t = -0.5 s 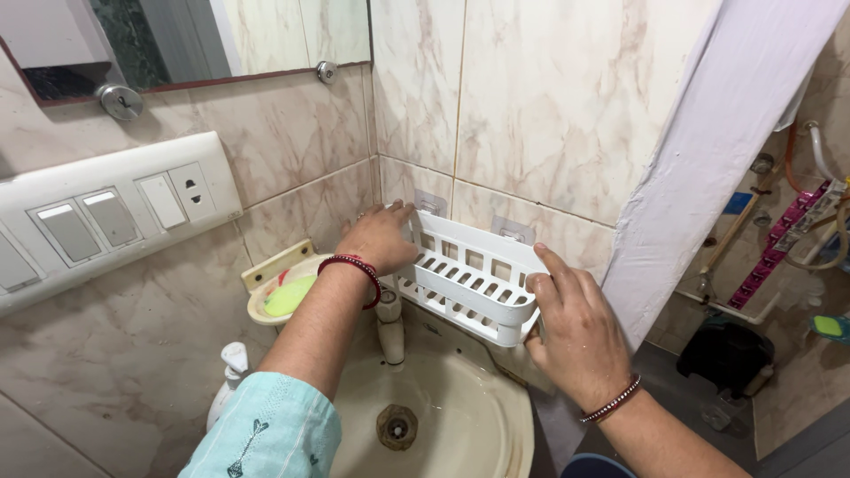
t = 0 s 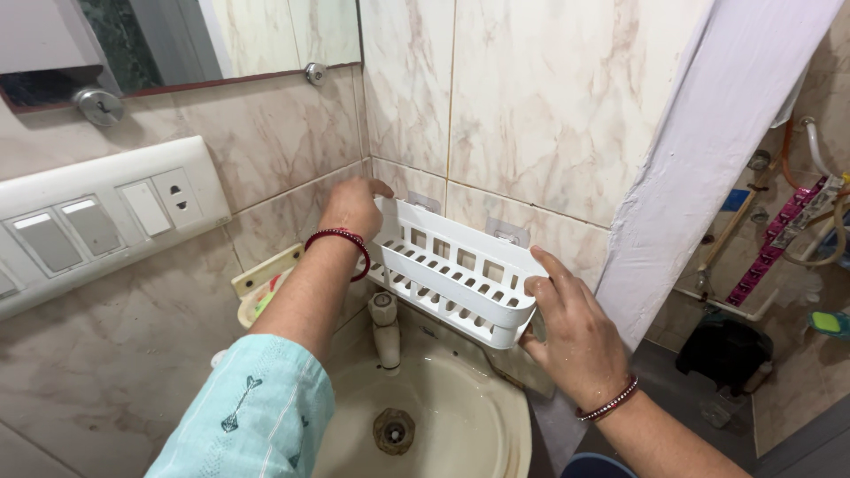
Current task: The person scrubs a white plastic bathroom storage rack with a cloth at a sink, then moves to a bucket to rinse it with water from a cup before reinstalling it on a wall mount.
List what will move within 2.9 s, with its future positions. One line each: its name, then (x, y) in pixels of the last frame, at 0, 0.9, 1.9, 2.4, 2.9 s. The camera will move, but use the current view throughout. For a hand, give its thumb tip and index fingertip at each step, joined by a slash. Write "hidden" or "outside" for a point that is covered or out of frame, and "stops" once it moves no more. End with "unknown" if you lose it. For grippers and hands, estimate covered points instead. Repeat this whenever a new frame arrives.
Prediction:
left hand: (367, 212)/(392, 191) (390, 219)/(397, 197) (401, 470)/(396, 456) outside outside
right hand: (522, 335)/(535, 288) (525, 342)/(531, 245) (459, 465)/(473, 446) outside/(432, 450) outside

